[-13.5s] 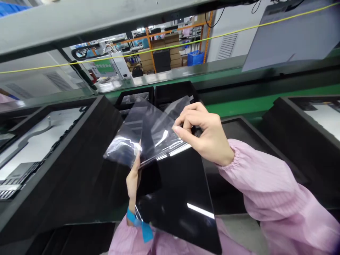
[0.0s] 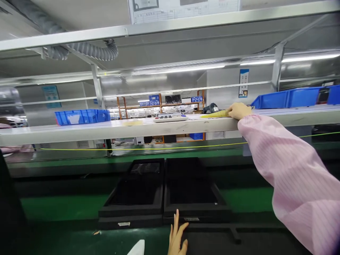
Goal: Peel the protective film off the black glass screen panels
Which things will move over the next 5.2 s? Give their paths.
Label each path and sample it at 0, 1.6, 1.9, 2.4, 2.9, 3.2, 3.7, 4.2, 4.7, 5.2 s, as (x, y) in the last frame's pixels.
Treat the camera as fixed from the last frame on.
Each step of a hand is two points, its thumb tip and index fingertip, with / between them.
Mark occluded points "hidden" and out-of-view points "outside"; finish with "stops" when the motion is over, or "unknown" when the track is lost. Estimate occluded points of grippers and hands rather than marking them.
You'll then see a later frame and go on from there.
yellow paper slip: (217, 114) (182, 211) (199, 230) (202, 228) outside stops
pen with blue cap: hidden (259, 194) (229, 228) (250, 237) (237, 254) outside outside outside outside (235, 253)
left hand: (186, 239)/(188, 224) (176, 221)/(174, 219) outside outside outside outside outside stops
right hand: (223, 99)/(225, 103) (225, 195)/(234, 197) (218, 221)/(221, 224) (230, 220)/(227, 223) (208, 248)/outside outside (211, 252)/outside (212, 253)/outside (213, 253)/outside (211, 250)/outside

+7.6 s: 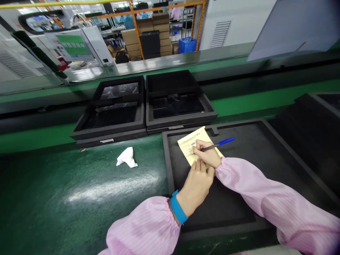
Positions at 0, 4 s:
left hand: (205, 176)/(208, 170) outside

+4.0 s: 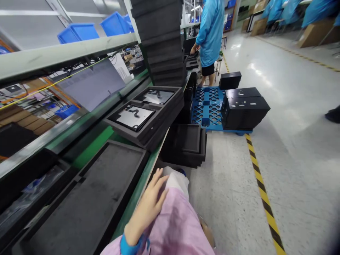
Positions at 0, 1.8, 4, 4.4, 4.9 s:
stack of empty black foam trays: (185, 145) (197, 146) (201, 160) stops
left hand: (165, 189)/(169, 177) (145, 178)/(161, 165) (147, 176)/(161, 168) (145, 176)/(160, 168) (145, 183)/(156, 174)

